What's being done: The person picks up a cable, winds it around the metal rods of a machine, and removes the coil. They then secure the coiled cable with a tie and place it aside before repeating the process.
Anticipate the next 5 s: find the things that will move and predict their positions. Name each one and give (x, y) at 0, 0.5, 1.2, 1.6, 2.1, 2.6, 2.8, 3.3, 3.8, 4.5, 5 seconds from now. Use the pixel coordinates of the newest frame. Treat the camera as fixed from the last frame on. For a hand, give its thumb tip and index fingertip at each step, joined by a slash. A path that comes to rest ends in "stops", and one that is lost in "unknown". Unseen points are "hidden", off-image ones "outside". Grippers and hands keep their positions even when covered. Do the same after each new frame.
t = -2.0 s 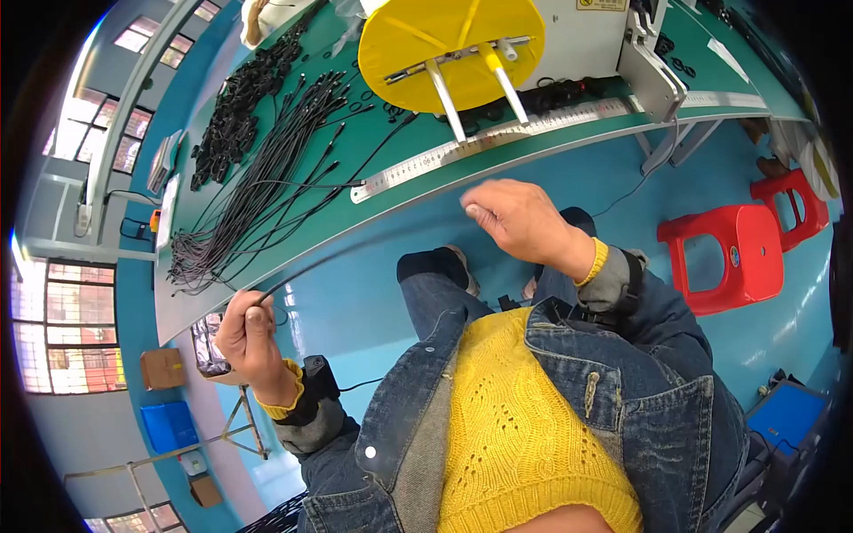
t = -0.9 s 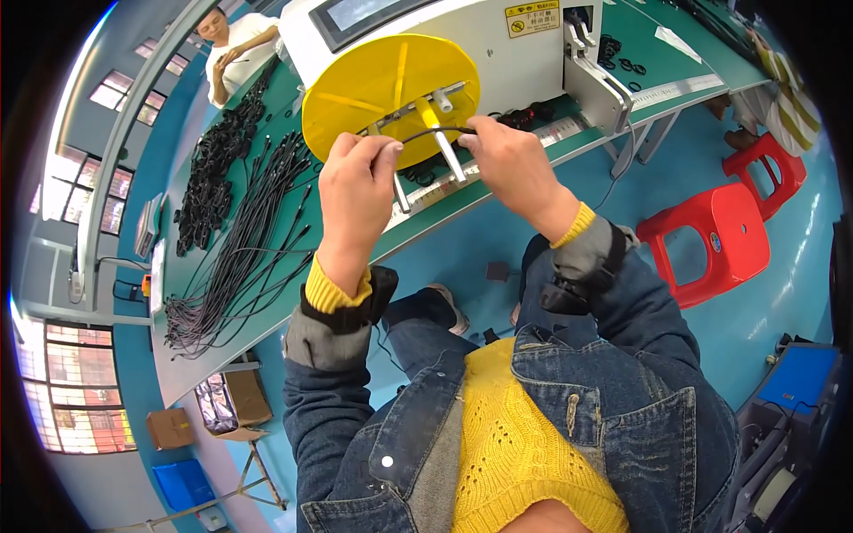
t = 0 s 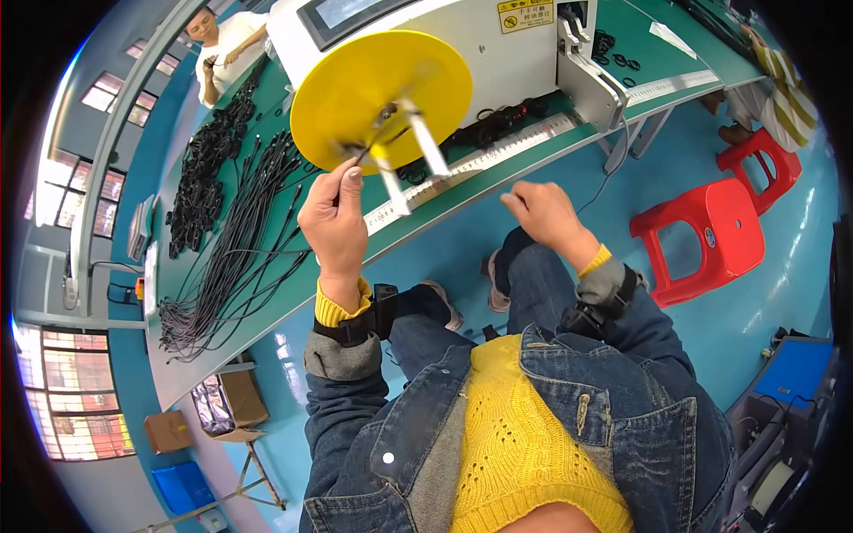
black cable: (373, 143) (401, 148) (424, 147) (418, 149) (416, 151) (426, 154) (428, 159) (458, 278) (469, 294) (453, 295) (449, 286)
left hand: (354, 171)/(352, 164) (368, 194)/(363, 176) (417, 165)/(399, 133) (404, 172)/(370, 135) (402, 168)/(371, 128) (424, 175)/(402, 150) (427, 183)/(406, 169) (443, 242)/(466, 252) (490, 314)/(483, 313) (474, 305)/(467, 307) (469, 299)/(466, 294)
right hand: (506, 199)/(517, 202) (509, 235)/(518, 237) (433, 170)/(449, 141) (418, 180)/(437, 95) (416, 178)/(420, 99) (424, 168)/(439, 132) (429, 177)/(446, 144) (469, 258)/(469, 243) (477, 293)/(477, 276) (458, 293)/(452, 275) (460, 157)/(464, 146)

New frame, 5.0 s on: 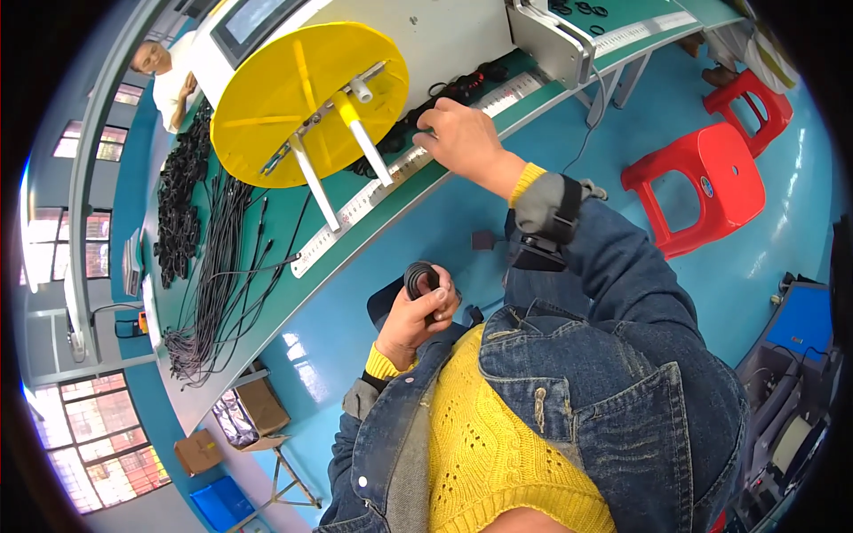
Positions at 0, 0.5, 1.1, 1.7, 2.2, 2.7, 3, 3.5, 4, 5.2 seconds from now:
black cable: (422, 282) (398, 240) (398, 211) (439, 262) (436, 265) (411, 281) (422, 311) hidden hidden hidden
black cable: (227, 274) (227, 274) (227, 274) (227, 274) (227, 274) (227, 274) (227, 274) (227, 274) (229, 275) (296, 286)
small black elastic tie: (425, 132) (423, 142) (429, 200) (451, 232) (435, 254) (410, 276) hidden hidden hidden hidden
left hand: (445, 293)/(443, 288) (424, 240)/(426, 237) (423, 207)/(429, 199) (460, 276)/(464, 273) (462, 280)/(454, 269) (395, 257)/(430, 272) (416, 291)/(436, 309) (232, 266)/(232, 261) (260, 270)/(255, 263) (409, 287)/(403, 283)
right hand: (415, 140)/(418, 127) (419, 131)/(424, 131) (434, 193)/(434, 205) (463, 250)/(439, 231) (429, 254)/(441, 241) (411, 229)/(434, 247) (454, 262)/(469, 268) (462, 265)/(474, 271) (461, 268)/(473, 271) (513, 135)/(501, 104)

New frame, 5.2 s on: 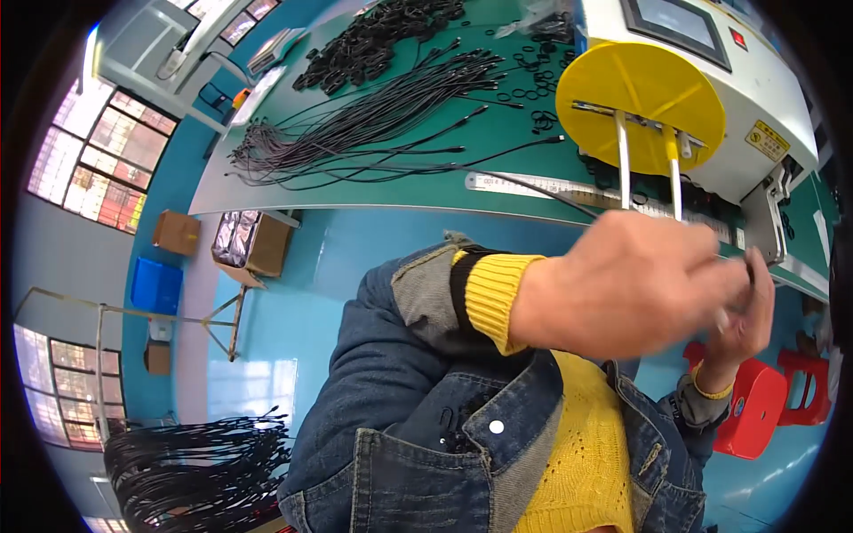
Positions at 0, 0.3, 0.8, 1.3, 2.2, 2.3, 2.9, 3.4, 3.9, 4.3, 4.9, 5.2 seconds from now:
black cable: (580, 209) (668, 151) (663, 126) (641, 120) (707, 184) (704, 189) (684, 184) (701, 193) (703, 234) (635, 320) (591, 301) (598, 269)
left hand: (704, 303)/(711, 299) (607, 144)/(616, 132) (607, 128)/(609, 121) (577, 131)/(578, 122) (629, 162)/(641, 137) (640, 173)/(650, 145) (634, 176)/(620, 125) (649, 190)/(639, 168) (644, 232)/(626, 210) (616, 326)/(617, 307) (573, 319)/(565, 320) (585, 264)/(580, 269)
right hand: (736, 268)/(750, 249) (695, 199)/(701, 179) (666, 156)/(674, 164) (654, 258)/(658, 264) (659, 231)/(663, 235) (656, 210)/(659, 213) (643, 189)/(683, 138) (637, 178)/(671, 169) (631, 220)/(662, 213) (593, 302)/(610, 288) (578, 311)/(583, 289) (632, 196)/(637, 191)

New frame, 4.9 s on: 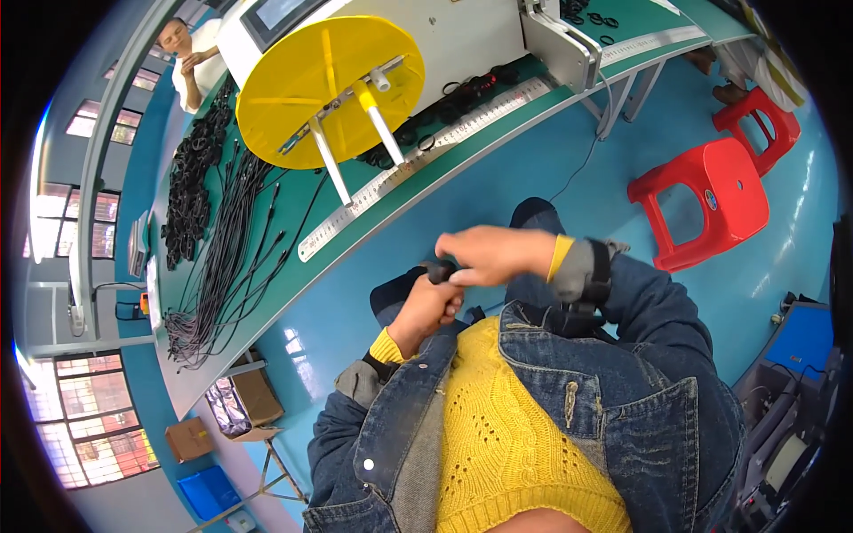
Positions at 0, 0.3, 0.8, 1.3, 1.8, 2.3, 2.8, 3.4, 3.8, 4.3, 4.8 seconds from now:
black cable: (440, 273) (407, 252) (415, 250) (440, 261) (423, 267) (438, 273) (442, 275) (454, 281) (420, 288) hidden hidden
black cable: (271, 273) (271, 273) (271, 273) (271, 273) (271, 273) (271, 273) (271, 273) (271, 273) (271, 273) (271, 273) (254, 283)
small black elastic tie: (426, 143) (427, 137) (440, 246) (452, 235) (429, 268) (438, 271) (442, 275) hidden hidden hidden hidden
left hand: (465, 285)/(460, 292) (421, 243)/(424, 249) (438, 242)/(440, 244) (463, 270)/(464, 269) (426, 261)/(448, 264) (429, 253)/(458, 274) (436, 255)/(458, 271) (477, 298)/(469, 294) (444, 291)/(447, 295) (203, 248)/(210, 246) (286, 222)/(283, 220)
right hand: (457, 279)/(448, 258) (429, 145)/(432, 136) (444, 240)/(443, 246) (460, 246)/(452, 238) (455, 246)/(448, 228) (452, 255)/(456, 245) (455, 258)/(458, 246) (443, 273)/(457, 261) (452, 238)/(461, 254) (475, 280)/(490, 283) (480, 274)/(489, 277)

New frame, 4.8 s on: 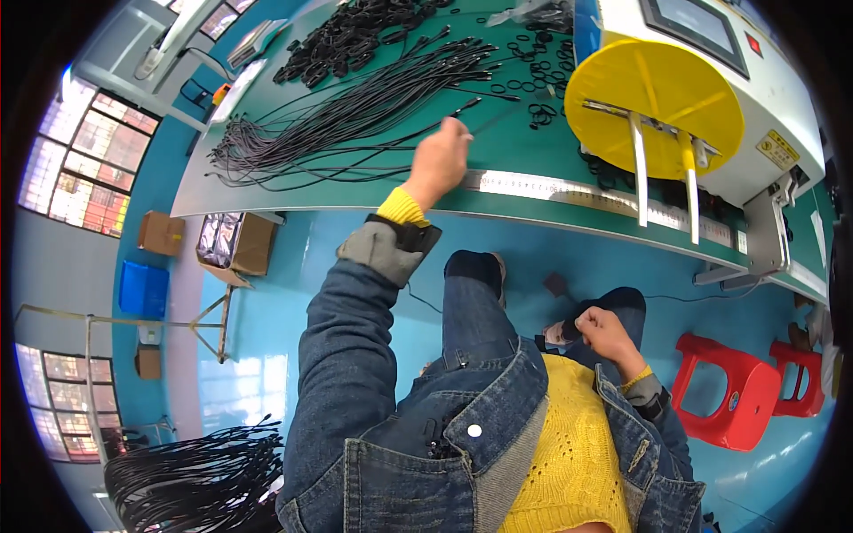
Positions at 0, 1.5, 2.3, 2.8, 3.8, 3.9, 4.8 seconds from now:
black cable: (407, 169) (662, 133) (661, 163) (690, 198) (681, 202) (684, 202) (580, 331)
left hand: (469, 140)/(466, 135) (623, 133)/(620, 125) (606, 171)/(615, 148) (649, 189)/(669, 159) (665, 199)/(658, 173) (663, 203)/(653, 185) (597, 354)/(590, 349)
right hand: (578, 323)/(580, 330) (673, 161)/(681, 179) (637, 276)/(640, 289) (657, 252)/(660, 257) (639, 203)/(688, 174) (648, 201)/(686, 183) (580, 324)/(593, 311)

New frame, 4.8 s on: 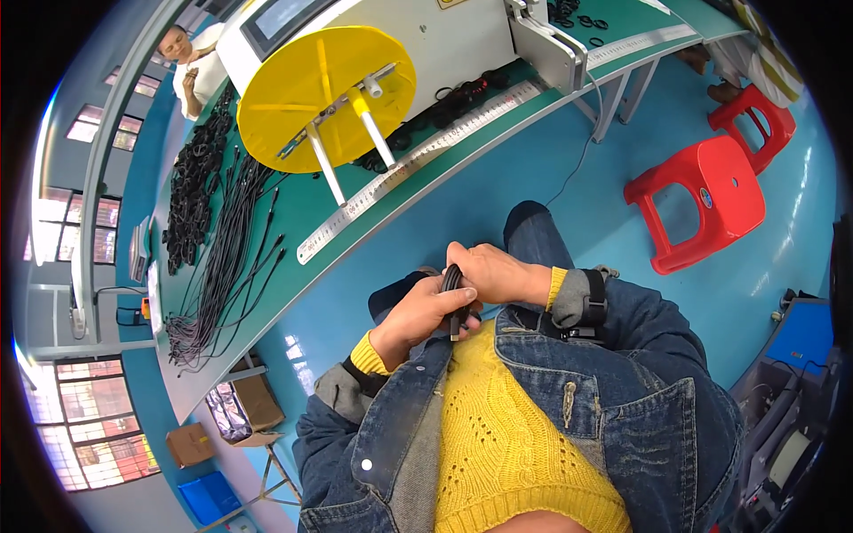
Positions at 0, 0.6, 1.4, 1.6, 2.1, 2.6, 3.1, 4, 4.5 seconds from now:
black cable: (453, 289) (451, 288) (420, 271) (421, 266) (408, 222) (425, 253) (458, 283) (456, 254) (458, 257)
small black elastic tie: hidden hidden hidden hidden (428, 205) (453, 265) (452, 285) (454, 255) (456, 257)
left hand: (474, 296)/(475, 295) (472, 290)/(477, 297) (438, 270)/(441, 275) (439, 265)/(444, 269) (430, 212)/(434, 215) (447, 255)/(449, 259) (476, 306)/(472, 306) (440, 261)/(452, 257) (447, 263)/(449, 262)
right hand: (455, 282)/(457, 264) (450, 277)/(440, 267) (451, 97)/(455, 89) (447, 94)/(453, 90) (442, 192)/(446, 189) (463, 258)/(458, 267) (463, 289)/(446, 269) (477, 238)/(476, 226) (476, 244)/(473, 236)

